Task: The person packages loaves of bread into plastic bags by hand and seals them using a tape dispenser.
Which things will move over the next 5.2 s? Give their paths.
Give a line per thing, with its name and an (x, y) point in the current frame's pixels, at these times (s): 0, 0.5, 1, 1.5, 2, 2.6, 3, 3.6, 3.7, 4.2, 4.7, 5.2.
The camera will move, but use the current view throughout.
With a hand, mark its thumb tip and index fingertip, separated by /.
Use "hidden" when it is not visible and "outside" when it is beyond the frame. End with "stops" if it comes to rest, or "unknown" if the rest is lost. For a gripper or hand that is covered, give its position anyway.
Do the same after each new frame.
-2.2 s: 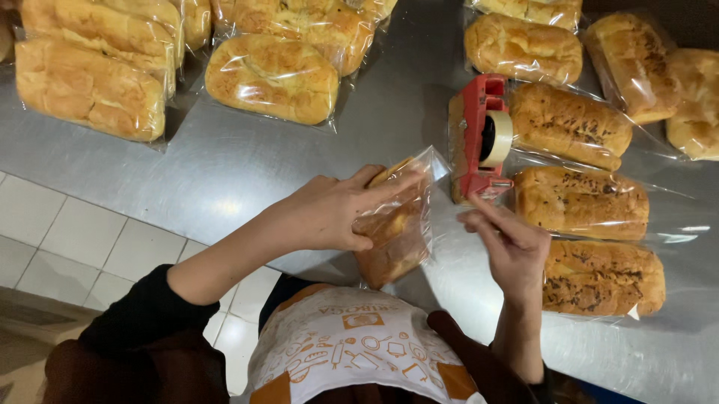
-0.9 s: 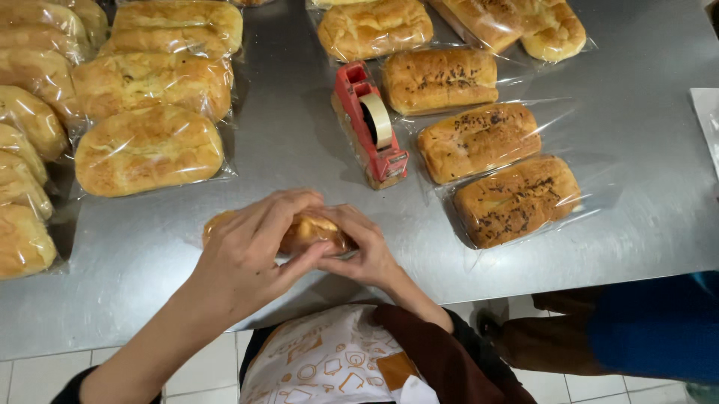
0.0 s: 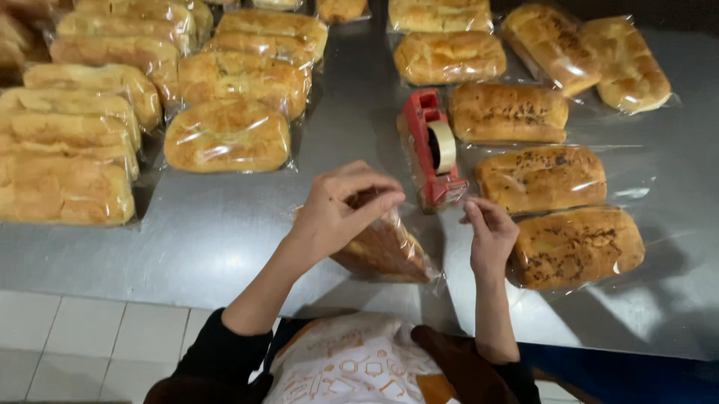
bagged loaf with chocolate sprinkles: (371, 244) (374, 258) (334, 268) (190, 251) (129, 254) (195, 149) (198, 135) (218, 120) (226, 112) (190, 103) (321, 255) (356, 170)
left hand: (398, 205)/(402, 210) (384, 229)/(385, 233) (300, 256)/(301, 252) (124, 255)/(132, 250) outside/(7, 239) (142, 194)/(166, 175) (167, 165)/(194, 157) (220, 183)/(231, 153) (232, 180)/(236, 145) (243, 208)/(228, 155) (292, 239)/(332, 256) (171, 258)/(247, 285)
right hand: (468, 218)/(470, 215) (394, 230)/(399, 219) (339, 240)/(337, 214) (190, 297)/(199, 250) (130, 299)/(145, 239) (70, 214)/(133, 141) (242, 205)/(244, 214) (469, 199)/(470, 199) (465, 214)/(464, 214) (351, 279)/(429, 181) (290, 301)/(278, 202) (370, 173)/(410, 113)

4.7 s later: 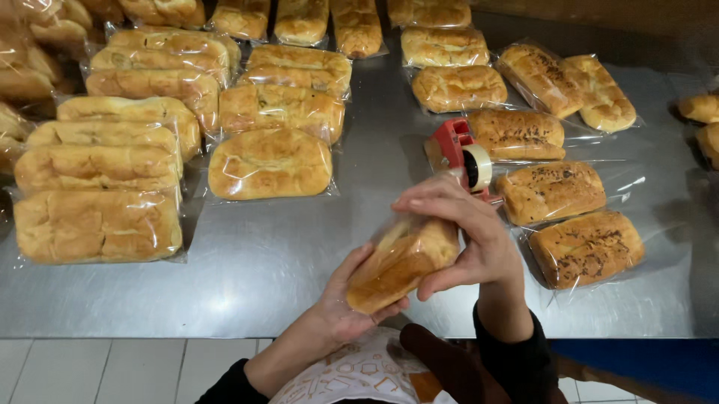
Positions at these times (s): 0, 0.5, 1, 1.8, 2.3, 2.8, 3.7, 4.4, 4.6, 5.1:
bagged loaf with chocolate sprinkles: (402, 264) (409, 186) (399, 140) stops
bagged loaf with chocolate sprinkles: (585, 249) (585, 249) (582, 286) (346, 276) (437, 195) (432, 272) (402, 268) (408, 272) (398, 238) (393, 245)
left hand: (369, 251)/(406, 264) (262, 276)/(330, 298) (328, 276)/(352, 273) (296, 225)/(298, 222) (271, 182)/(277, 191) (280, 222)/(324, 222) (338, 233)/(343, 231) (370, 289)/(384, 254) (356, 273)/(363, 269) (325, 254)/(327, 254)
right hand: (421, 303)/(419, 212) (445, 186)/(470, 133) (559, 264)/(588, 257) (419, 264)/(421, 245) (537, 202)/(541, 190) (472, 234)/(461, 231) (505, 281)/(502, 265) (428, 286)/(442, 269) (430, 283)/(423, 282) (448, 295)/(452, 292)

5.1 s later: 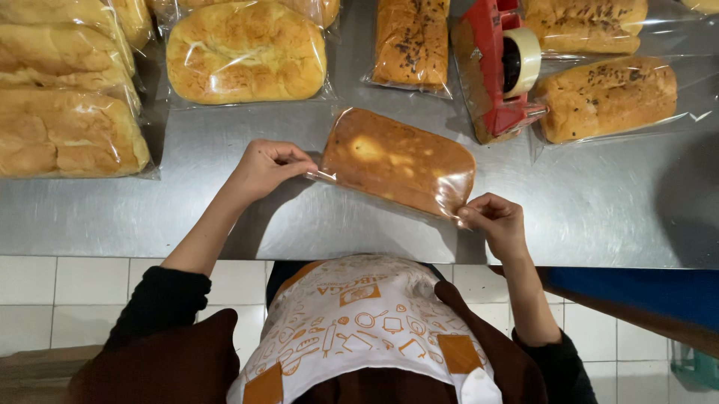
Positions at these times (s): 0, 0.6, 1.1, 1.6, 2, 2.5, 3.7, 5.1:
bagged loaf with chocolate sprinkles: (398, 162) (408, 146) (407, 145) (409, 141) (409, 142) (423, 145) (447, 134) (424, 187)
left hand: (316, 173)/(318, 172) (407, 233)/(426, 193) (406, 231)/(428, 189) (400, 224)/(428, 190) (391, 225)/(407, 181) (436, 195)/(442, 138) (415, 136)/(408, 107) (376, 218)/(383, 210)
right hand: (456, 219)/(461, 216) (456, 213)/(457, 219) (542, 100)/(536, 106) (495, 158)/(505, 144) (453, 193)/(483, 147) (495, 220)/(591, 197) (500, 158)/(528, 135) (503, 246)/(497, 247)

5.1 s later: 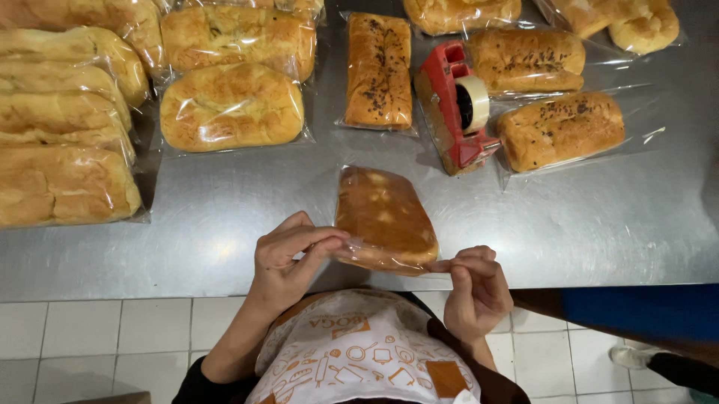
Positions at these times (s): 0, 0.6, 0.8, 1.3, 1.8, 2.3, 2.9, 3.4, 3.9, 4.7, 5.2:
bagged loaf with chocolate sprinkles: (384, 219) (373, 203) (370, 200) (361, 196) (335, 199) (341, 200) (357, 194) (366, 200) (353, 196) (318, 211) (345, 229)
left hand: (340, 249)/(347, 241) (328, 240)/(339, 237) (326, 234)/(333, 236) (309, 230)/(299, 225) (315, 238)/(313, 219) (329, 241)/(323, 217) (351, 240)/(339, 226) (323, 222)/(341, 225) (308, 212)/(341, 217) (293, 252)/(233, 215) (319, 261)/(339, 178)
right hand: (462, 270)/(458, 271) (424, 265)/(430, 270) (410, 255)/(415, 260) (381, 258)/(387, 264) (366, 251)/(364, 253) (501, 159)/(500, 169) (376, 280)/(394, 238) (368, 271)/(375, 263) (331, 270)/(316, 243) (481, 145)/(491, 137) (499, 181)/(499, 189)

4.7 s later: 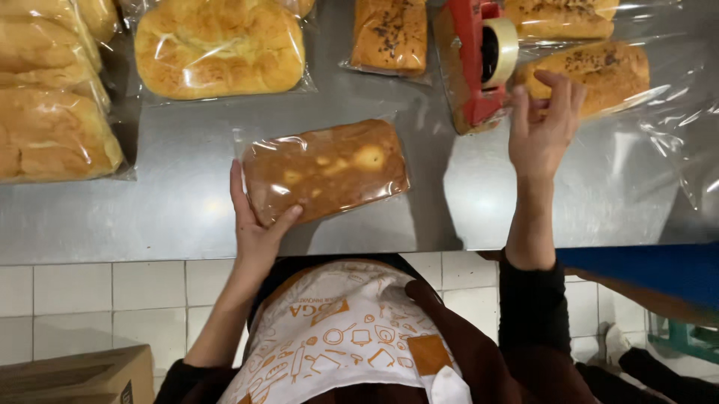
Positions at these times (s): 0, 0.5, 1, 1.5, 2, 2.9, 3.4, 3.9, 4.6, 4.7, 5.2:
bagged loaf with chocolate sprinkles: (326, 171) (365, 190) (371, 209) (352, 221) (341, 181) (377, 199) (379, 213) (349, 192) (362, 102) (363, 110) (226, 74)
left hand: (300, 215)/(233, 174) (336, 225)/(359, 133) (348, 241)/(384, 146) (388, 209)/(408, 164) (388, 204)/(395, 184) (394, 166)/(394, 168) (394, 198)/(393, 205) (363, 147)/(359, 150) (354, 142)/(334, 127) (348, 142)/(340, 127) (243, 142)/(255, 119)
right hand: (510, 100)/(521, 91) (516, 141)/(515, 149) (364, 188)/(391, 92) (378, 249)/(375, 190) (384, 205)/(402, 155) (475, 170)/(524, 123) (383, 174)/(383, 174) (371, 249)/(386, 188) (441, 215)/(456, 187) (457, 196)/(455, 203) (506, 110)/(508, 109)

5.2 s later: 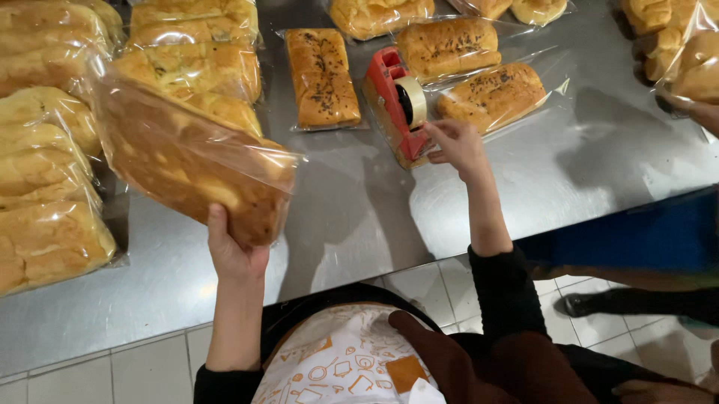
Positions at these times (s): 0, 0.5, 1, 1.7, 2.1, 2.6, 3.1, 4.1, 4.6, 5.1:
bagged loaf with chocolate sprinkles: (191, 155) (193, 143) (323, 192) (333, 208) (287, 217) (183, 214) stops
bagged loaf with chocolate sprinkles: (492, 98) (492, 98) (492, 98) (492, 98) (492, 98) (492, 97) (447, 149) (333, 182) hidden (312, 247)
left hand: (211, 202)/(220, 184) (269, 210)/(230, 173) (307, 228)/(312, 213) (317, 307)/(331, 287) (346, 259)/(350, 224) (237, 250)/(238, 212) (273, 204)/(292, 188) (213, 166)/(214, 163) (221, 204)/(240, 189) (266, 201)/(276, 194)
right hand: (427, 133)/(432, 133) (457, 168)/(456, 172) (379, 243)/(394, 156) (381, 165)/(388, 110) (490, 200)/(507, 167) (489, 119)/(486, 133) (427, 261)/(414, 246) (440, 163)/(435, 147) (400, 266)/(402, 260) (436, 223)/(435, 223)

